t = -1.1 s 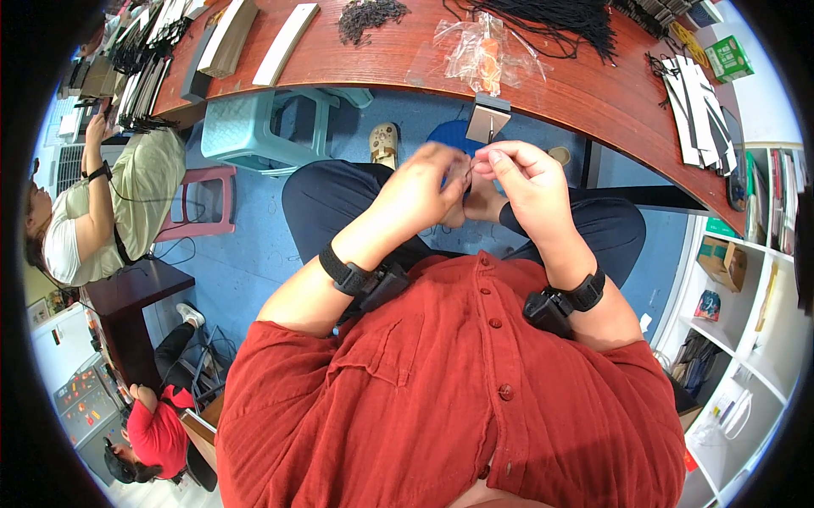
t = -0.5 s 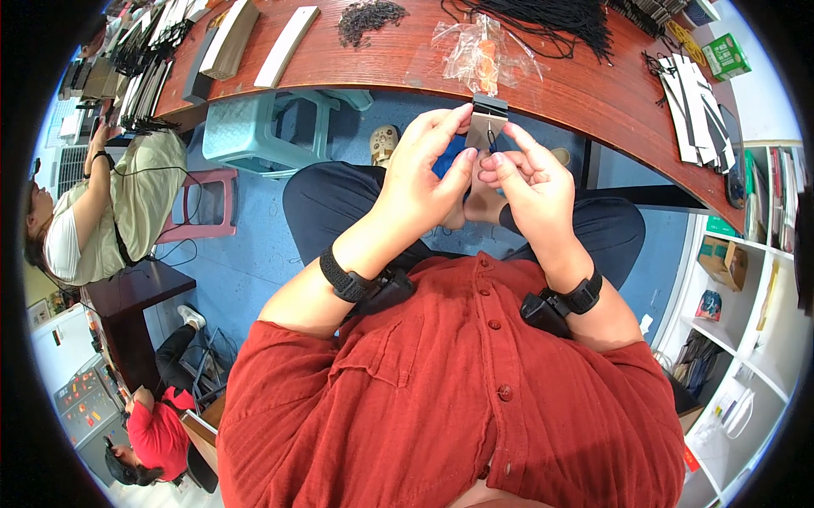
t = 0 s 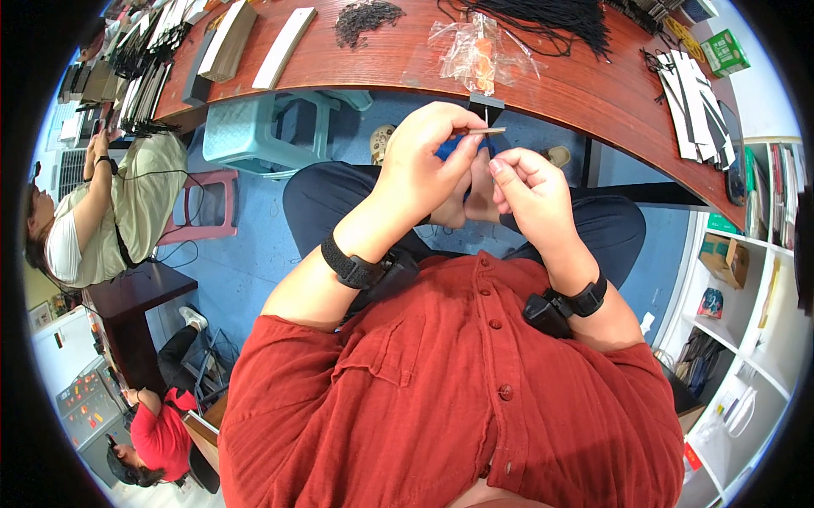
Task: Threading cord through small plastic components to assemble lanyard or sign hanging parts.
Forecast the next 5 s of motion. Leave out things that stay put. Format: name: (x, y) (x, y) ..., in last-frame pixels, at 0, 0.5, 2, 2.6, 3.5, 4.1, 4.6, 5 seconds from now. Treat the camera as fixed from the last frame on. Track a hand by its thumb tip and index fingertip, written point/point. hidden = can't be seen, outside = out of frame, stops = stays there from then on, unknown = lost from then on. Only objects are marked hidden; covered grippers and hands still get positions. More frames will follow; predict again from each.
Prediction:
gray-beige paper hang tag: (485, 131) (485, 177) hidden (530, 224) hidden hidden hidden hidden
thin black cord: (491, 149) (492, 161) (497, 267) (507, 189) hidden hidden hidden hidden
gray-beige paper hang tag: hidden hidden hidden hidden (281, 21) (482, 156) (485, 146) (482, 139)
left hand: (475, 140)/(476, 126) (484, 150)/(485, 142) (477, 275)/(478, 264) (465, 138)/(465, 146) (279, 47)/(259, 27) (472, 162)/(476, 158) (477, 155)/(473, 152) (473, 145)/(473, 140)
right hand: (493, 162)/(488, 171) (493, 170)/(499, 190) (486, 259)/(476, 272) (519, 225)/(534, 210) unknown

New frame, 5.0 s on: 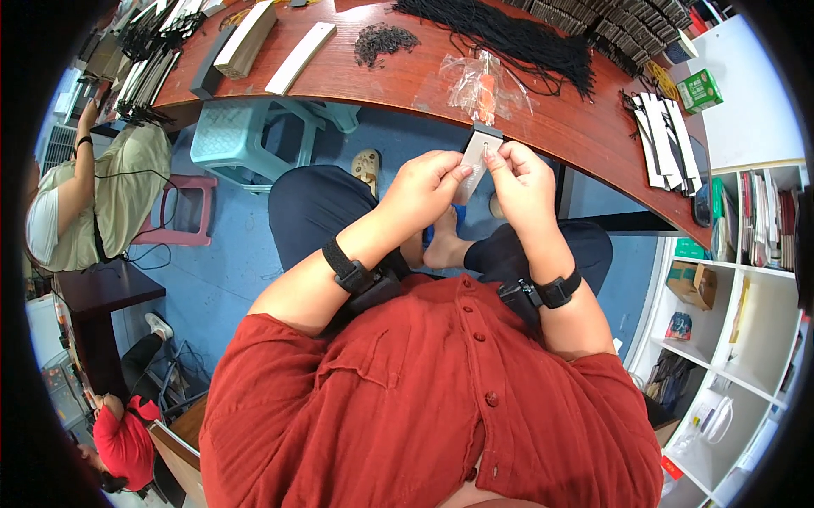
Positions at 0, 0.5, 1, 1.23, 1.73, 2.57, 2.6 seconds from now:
gray-beige paper hang tag: (474, 165) (483, 139) (479, 148) stops
thin black cord: hidden (513, 68) (517, 147) (506, 158) (480, 203) (469, 186) (469, 187)
left hand: (467, 170)/(465, 166) (464, 137)/(483, 147) (431, 82)/(456, 86) (403, 111)/(424, 113) (431, 147)/(442, 140) (461, 168)/(474, 172) (460, 168)/(474, 172)
right hand: (484, 156)/(490, 165) (549, 99)/(554, 100) (584, 200)/(584, 207) (639, 209)/(622, 228) (571, 197)/(548, 203) (510, 197)/(487, 204) (509, 197)/(486, 204)

